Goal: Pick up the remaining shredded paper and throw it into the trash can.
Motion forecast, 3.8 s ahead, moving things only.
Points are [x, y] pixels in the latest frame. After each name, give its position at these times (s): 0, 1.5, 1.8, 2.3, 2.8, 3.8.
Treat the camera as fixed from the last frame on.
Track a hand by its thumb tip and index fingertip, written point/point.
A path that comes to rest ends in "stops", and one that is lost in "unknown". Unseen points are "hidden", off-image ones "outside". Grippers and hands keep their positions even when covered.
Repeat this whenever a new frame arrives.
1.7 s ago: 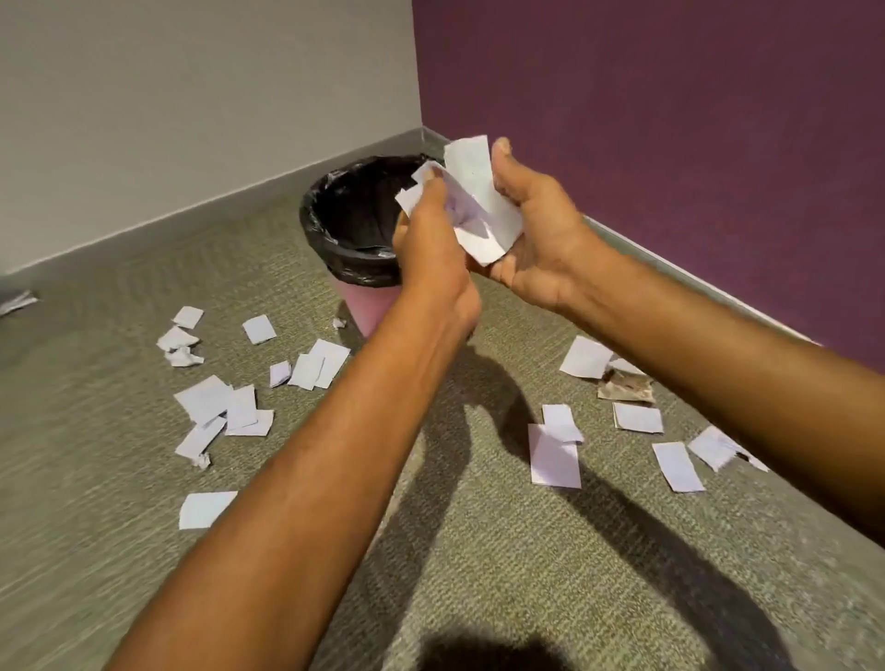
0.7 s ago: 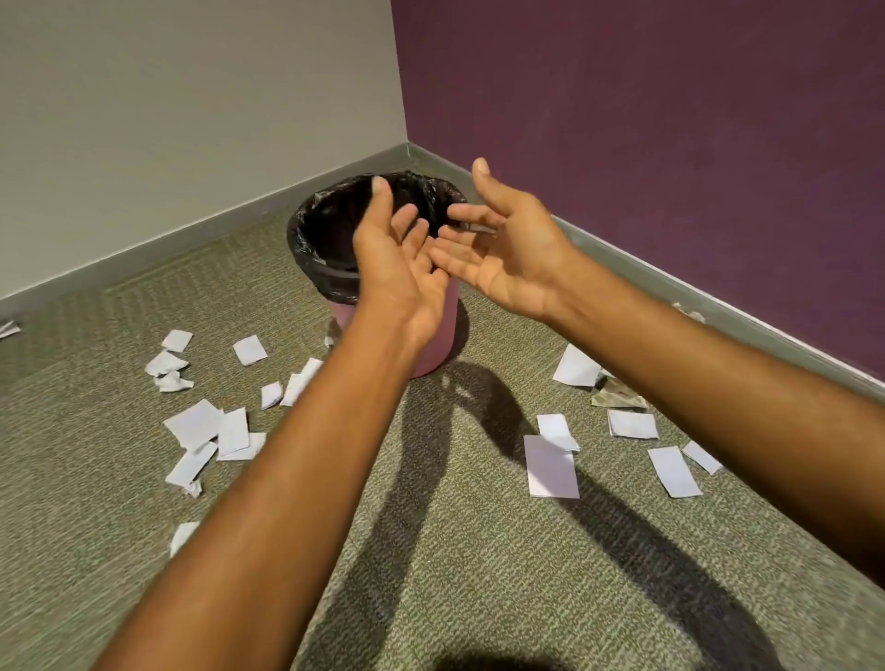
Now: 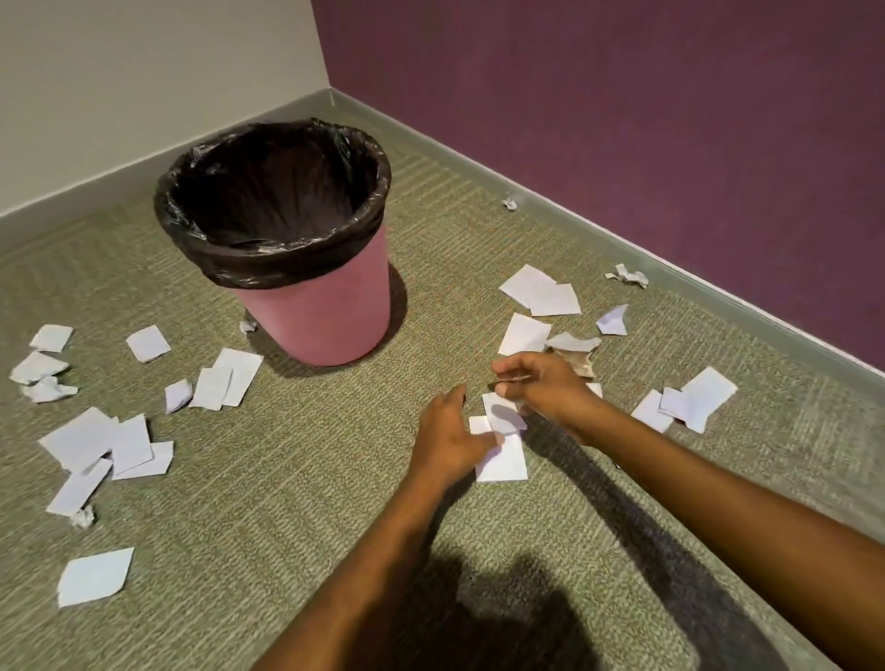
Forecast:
large white paper rectangle: [502, 457] [508, 443] [508, 435] [609, 389] [609, 393] [569, 389]
small white paper slip: [503, 412] [623, 433] [627, 441] [636, 452] [685, 430] [619, 387]
white paper rectangle: [595, 390] [595, 390] [595, 390] [602, 402] [609, 414] [574, 416]
long white paper slip: [629, 453] [629, 453] [629, 453] [646, 459] [680, 434] [620, 405]
white paper scrap: [651, 411] [651, 411] [651, 411] [651, 411] [651, 411] [612, 396]
small folded white paper: [675, 404] [675, 404] [675, 404] [675, 404] [675, 404] [622, 385]
left hand: [503, 440]/[467, 398] [507, 470]/[484, 414] [501, 425]/[483, 410] [595, 396]/[584, 391] [580, 409]/[589, 385] [560, 397]/[556, 393]
right hand: [499, 394]/[496, 375] [615, 457]/[616, 420] [618, 452]/[641, 444] [621, 461]/[644, 460] [667, 445]/[686, 433] [602, 402]/[608, 379]

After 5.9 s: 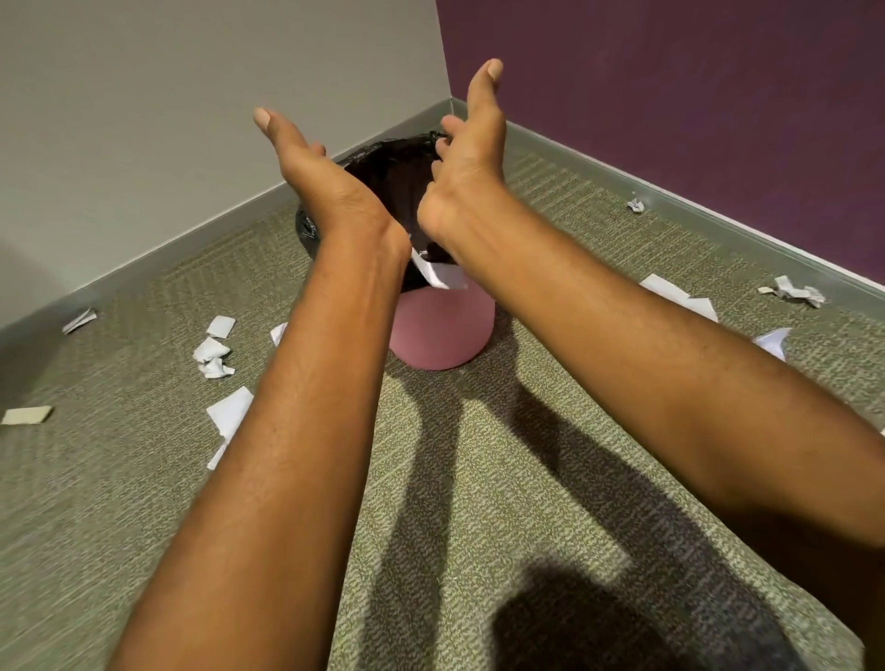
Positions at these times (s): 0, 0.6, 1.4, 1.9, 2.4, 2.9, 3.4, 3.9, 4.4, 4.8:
crumpled tan paper: [697, 389] [697, 389] [697, 389] [697, 389] [697, 389] [697, 389] [697, 382] [677, 264] [451, 139] [453, 243]
curled off-white paper: [709, 363] [709, 363] [709, 363] [709, 363] [701, 354] [699, 351] [712, 339] [714, 200] [474, 48] [421, 188]
white paper square: [650, 357] [650, 357] [650, 357] [650, 357] [650, 357] [650, 357] [655, 368] [632, 230] [382, 85] hidden
creased white paper scrap: hidden [562, 452] [595, 424] [621, 309] [633, 317] [652, 341] [662, 345] [628, 208] [377, 66] hidden
left hand: [257, 93]/[308, 140] [549, 266]/[559, 280] [586, 411]/[585, 410] [601, 310]/[604, 309] [595, 315]/[614, 315] [643, 351]/[643, 335] [656, 357]/[658, 328] [657, 218]/[653, 215] [408, 58]/[412, 87] [357, 70]/[399, 103]
right hand: [486, 65]/[453, 116] [643, 123]/[570, 155] [791, 291]/[747, 295] [767, 231]/[757, 241] [709, 371]/[716, 351] [695, 364]/[689, 352] [702, 359]/[707, 349] [671, 238]/[674, 223] [451, 112]/[445, 108] [436, 134]/[430, 114]

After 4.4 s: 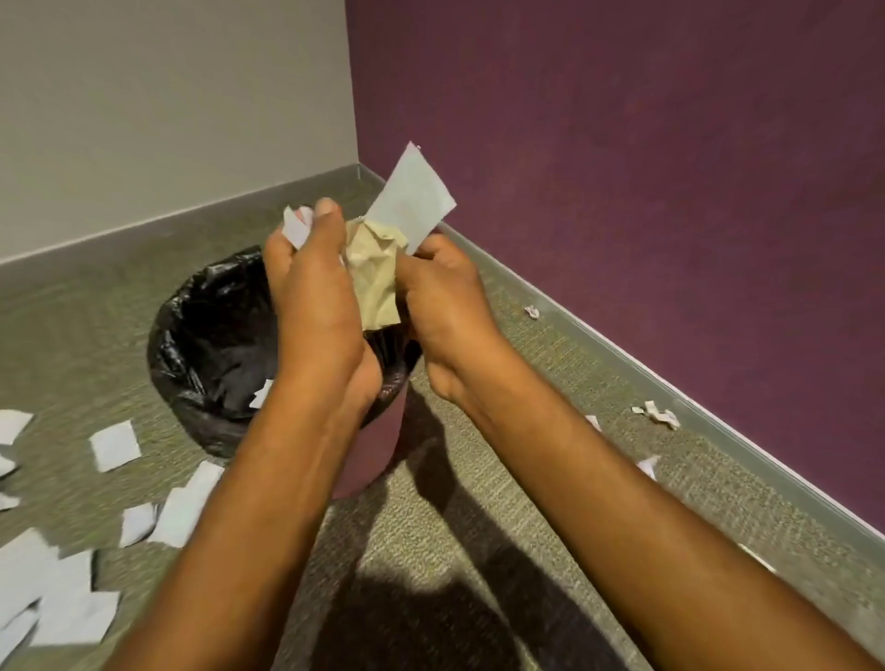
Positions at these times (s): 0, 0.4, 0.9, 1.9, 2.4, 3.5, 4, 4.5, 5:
white paper with rounded corner: [751, 577] [751, 577] [751, 577] [751, 577] [751, 577] [687, 519] [656, 470] [603, 472] [594, 402]
white paper slip: [694, 597] [694, 597] [694, 597] [694, 597] [691, 592] [682, 518] [651, 468] [596, 463] [591, 399]
crumpled tan paper: [373, 271] [365, 373] stops
curled off-white paper: [412, 199] [334, 331] hidden hidden hidden hidden hidden hidden hidden
bent pointed white paper: [649, 466] [649, 466] [649, 466] [649, 474] [644, 478] [561, 419] [562, 419] [562, 418] [544, 374]
large white paper square: [555, 411] [555, 411] [555, 411] [555, 411] [555, 411] [565, 402] [566, 398] [566, 404] [544, 359]
white paper rectangle: [590, 436] [590, 436] [590, 436] [590, 436] [590, 436] [590, 436] [590, 436] [586, 426] [580, 363]
left hand: [334, 200]/[333, 215] [264, 204]/[318, 247] [532, 268]/[550, 281] [646, 475]/[649, 462] [646, 484]/[646, 476] [563, 430]/[553, 407] [566, 432]/[558, 378] [572, 431]/[570, 416] [570, 389]/[567, 377]
right hand: [379, 258]/[372, 251] [358, 275]/[352, 248] [520, 373]/[509, 367] [625, 607]/[612, 570] [675, 610]/[698, 555] [698, 506]/[687, 489] [660, 458]/[647, 425] [606, 460]/[607, 442] [584, 395]/[588, 378]

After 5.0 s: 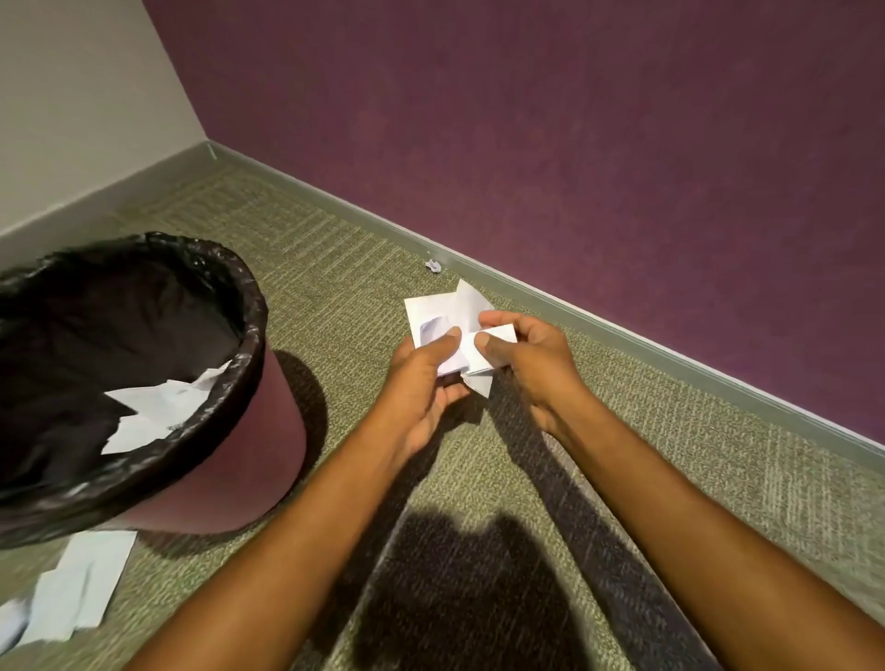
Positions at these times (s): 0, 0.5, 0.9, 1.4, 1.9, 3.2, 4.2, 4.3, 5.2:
white paper with rounded corner: [489, 349] [293, 248] [51, 347] hidden hidden hidden hidden hidden hidden
white paper slip: [489, 346] [298, 244] [69, 337] hidden hidden hidden hidden hidden hidden
bent pointed white paper: [436, 332] [211, 251] hidden hidden hidden hidden hidden hidden hidden
large white paper square: [429, 317] [165, 211] outside hidden hidden hidden hidden hidden hidden
white paper rectangle: [467, 311] [223, 191] outside hidden hidden hidden hidden hidden hidden
small crumpled paper ball: [433, 266] [433, 266] [433, 266] [433, 266] hidden hidden [272, 224] [206, 232] hidden
left hand: [463, 341]/[461, 329] [258, 268]/[253, 214] outside/[42, 283] outside [364, 414]/[378, 427] [387, 462]/[386, 426] [228, 664]/[253, 632] outside/[189, 656] outside
right hand: [480, 344]/[481, 325] [286, 251]/[282, 217] [87, 337]/[60, 306] [121, 295]/[78, 279] [278, 238]/[259, 230] [396, 321]/[417, 305] [218, 240]/[174, 202] [133, 259]/[85, 207] outside

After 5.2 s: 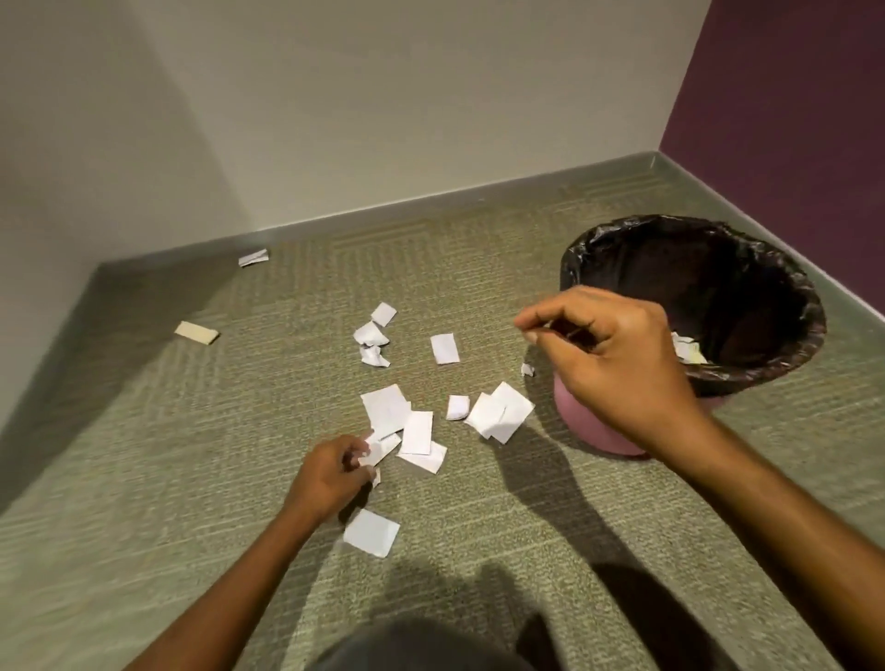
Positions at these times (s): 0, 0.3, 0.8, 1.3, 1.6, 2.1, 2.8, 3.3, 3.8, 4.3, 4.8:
white paper with cut corner: [371, 533] [371, 533] [356, 524] [420, 462] [417, 453] [428, 445] [563, 286] [676, 274] hidden hidden hidden
small crumpled paper bit: [375, 476] [375, 476] [349, 444] [356, 454] hidden hidden hidden hidden hidden hidden hidden
white paper rectangle: [418, 432] [418, 432] [418, 432] [418, 432] [411, 430] [407, 460] [571, 249] hidden hidden hidden hidden
white paper slip: [426, 458] [426, 458] [426, 458] [426, 458] [412, 458] [437, 480] [540, 231] hidden hidden hidden hidden
left hand: [373, 472]/[367, 461] [387, 484]/[377, 461] [360, 447]/[350, 444] [386, 456]/[373, 447] [362, 452]/[362, 454] [394, 452]/[413, 458] [544, 259]/[557, 240] [592, 207]/[600, 228] [434, 292]/[452, 288] [410, 411]/[370, 386] [393, 419]/[369, 390]
right hand: [537, 330]/[524, 321] [434, 441]/[423, 438] [362, 554]/[365, 509] [422, 481]/[430, 465] [418, 464]/[425, 454] [426, 463]/[423, 433] [657, 241]/[572, 245] [793, 204]/[709, 255] [637, 247]/[610, 245] [494, 395]/[488, 391] [473, 431]/[465, 427]

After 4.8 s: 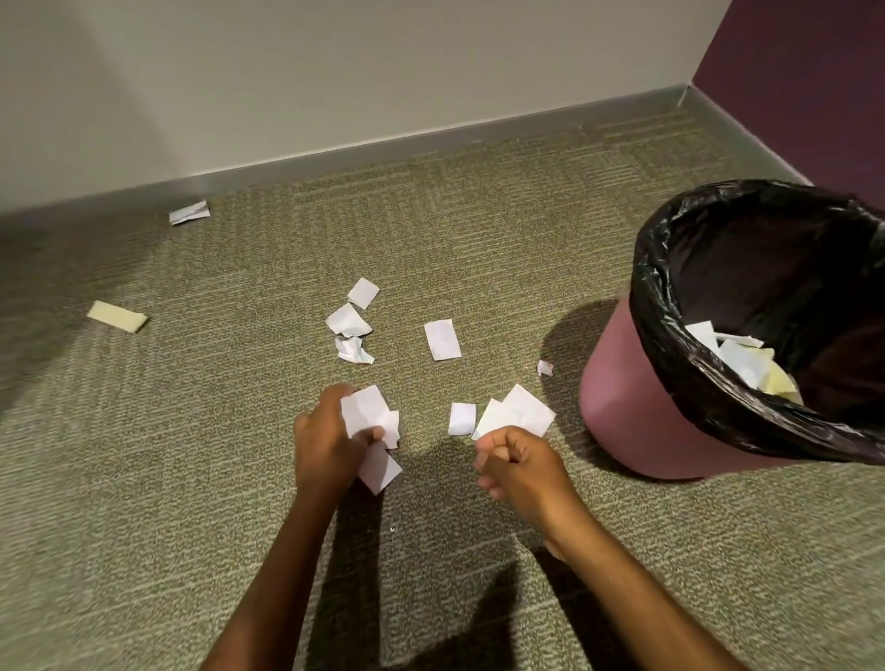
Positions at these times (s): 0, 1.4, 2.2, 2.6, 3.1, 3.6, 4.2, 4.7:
narrow white paper slip: [379, 469] [470, 480] [457, 478] [465, 500] [541, 451] outside hidden hidden
large white paper square: [366, 412] [491, 419] [436, 418] [434, 430] [467, 295] [789, 178] [731, 341] [731, 341]
small folded white paper square: [462, 418] [525, 438] [516, 405] [510, 456] [591, 363] outside hidden hidden
white paper slip: [494, 419] [501, 455] [500, 429] [481, 450] [541, 334] [879, 223] hidden hidden
large white paper rectangle: [528, 411] [521, 406] [505, 414] [486, 461] [542, 361] [870, 239] hidden hidden
left hand: [382, 433]/[350, 397] [493, 439]/[484, 401] [454, 436]/[434, 422] [459, 452]/[453, 441] [500, 322]/[501, 308] [818, 198]/[787, 220] [770, 195]/[742, 201] [478, 291]/[482, 285]
right hand: [487, 458]/[477, 455] [517, 445]/[518, 433] [520, 412]/[513, 407] [491, 460]/[488, 454] [550, 362]/[556, 347] outside outside [564, 326]/[557, 303]

